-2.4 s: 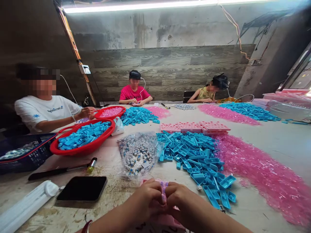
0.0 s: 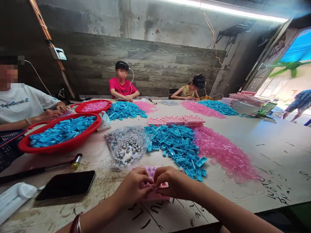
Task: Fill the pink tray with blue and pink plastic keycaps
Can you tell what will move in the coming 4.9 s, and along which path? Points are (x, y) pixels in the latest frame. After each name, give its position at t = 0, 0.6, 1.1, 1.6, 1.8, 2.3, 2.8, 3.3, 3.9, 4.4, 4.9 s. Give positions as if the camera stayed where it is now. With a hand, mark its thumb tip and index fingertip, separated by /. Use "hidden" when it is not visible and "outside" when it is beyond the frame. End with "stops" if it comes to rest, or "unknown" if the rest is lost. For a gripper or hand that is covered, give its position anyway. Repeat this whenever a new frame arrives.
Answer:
left hand: (154, 187)/(156, 186) (154, 191)/(155, 186) (153, 191)/(154, 187) (157, 193)/(153, 187) (156, 192)/(154, 187) (155, 188)/(154, 188) (154, 186)/(154, 187) (155, 188)/(153, 190) (154, 190)/(150, 192) (153, 190)/(150, 189) (153, 190)/(151, 185)
right hand: (157, 191)/(153, 192) (156, 193)/(154, 194) (157, 190)/(154, 193) (156, 189)/(154, 194) (156, 190)/(154, 194) (154, 189)/(153, 195) (156, 190)/(154, 192) (154, 188)/(154, 194) (151, 189)/(156, 198) (150, 188)/(152, 198) (149, 190)/(154, 195)

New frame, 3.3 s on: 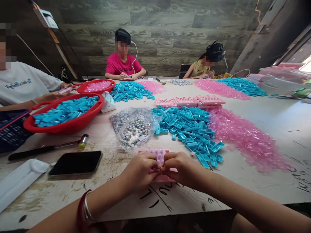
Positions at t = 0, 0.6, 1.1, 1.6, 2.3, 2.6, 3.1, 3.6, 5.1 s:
left hand: (163, 172)/(161, 174) (162, 173)/(157, 174) (160, 173)/(157, 172) (161, 174)/(159, 168) (158, 170)/(164, 160) (158, 173)/(165, 161) (160, 173)/(162, 159) (158, 168)/(159, 167) (160, 167)/(158, 165)
right hand: (162, 172)/(162, 178) (159, 173)/(164, 182) (158, 173)/(160, 182) (157, 174)/(162, 178) (163, 170)/(157, 174) (161, 172)/(159, 175) (171, 170)/(160, 170) (172, 164)/(167, 165) (174, 162)/(168, 164)

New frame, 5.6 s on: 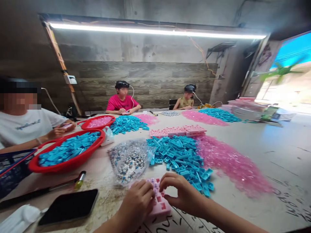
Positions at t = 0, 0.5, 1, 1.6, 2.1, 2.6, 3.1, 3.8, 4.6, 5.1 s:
left hand: (154, 197)/(155, 198) (153, 199)/(155, 199) (150, 202)/(153, 200) (153, 202)/(155, 202) (152, 201)/(156, 202) (153, 200)/(153, 193) (152, 200)/(150, 198) stops
right hand: (167, 194)/(161, 194) (169, 193)/(163, 190) (170, 192)/(164, 189) (171, 190)/(166, 189) (169, 191)/(164, 190) (161, 200)/(154, 198) (157, 202)/(152, 206) (155, 203)/(152, 204) (156, 202)/(156, 210) (156, 202)/(157, 211)

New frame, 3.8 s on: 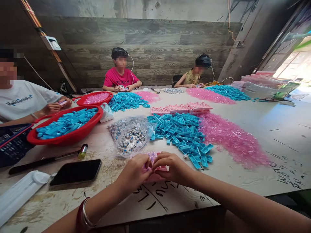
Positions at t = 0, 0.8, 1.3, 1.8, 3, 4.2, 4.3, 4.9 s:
pink tray with square holes: (153, 166) (152, 167) (150, 167) (151, 168) (149, 164) (146, 168) stops
left hand: (151, 169)/(149, 170) (152, 170)/(149, 171) (153, 168)/(150, 170) (153, 170)/(150, 170) (151, 172)/(151, 172) (131, 147)/(135, 144) (131, 146)/(134, 143) (134, 144)/(135, 142)
right hand: (155, 172)/(152, 173) (155, 171)/(156, 177) (155, 171)/(156, 178) unknown

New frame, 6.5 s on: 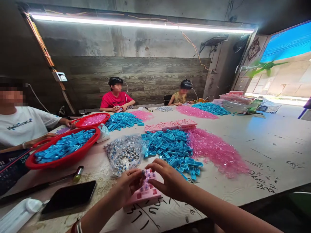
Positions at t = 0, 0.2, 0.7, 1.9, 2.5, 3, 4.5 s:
pink tray with square holes: (144, 188) (143, 186) (142, 189) (143, 186) (141, 188) (142, 189) (146, 181)
small blue plastic piece: (158, 182) (155, 182) (149, 181) hidden (152, 182) (151, 180) hidden
left hand: (143, 172)/(143, 174) (144, 176)/(145, 179) (145, 174)/(146, 180) (143, 175)/(144, 175) (146, 184)/(152, 179) (147, 183)/(152, 178) (154, 188)/(151, 188)
right hand: (150, 179)/(146, 172) (147, 181)/(144, 177) (152, 182)/(150, 182) (155, 181)/(151, 181) (154, 189)/(143, 173) (153, 185)/(147, 177) (155, 186)/(151, 189)

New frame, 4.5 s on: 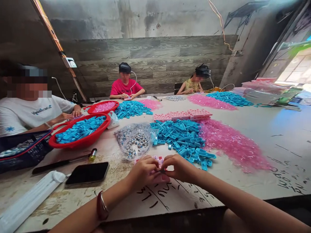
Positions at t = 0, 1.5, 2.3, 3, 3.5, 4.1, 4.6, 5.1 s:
left hand: (164, 174)/(161, 174) (158, 173)/(163, 170) (158, 173)/(164, 170) (158, 172)/(162, 173) (156, 173)/(161, 173) (157, 171)/(161, 173) (157, 170)/(161, 173) (156, 173)/(160, 173)
right hand: (164, 172)/(160, 175) (227, 154)/(216, 148) (195, 153)/(190, 150) (168, 176)/(163, 174) stops

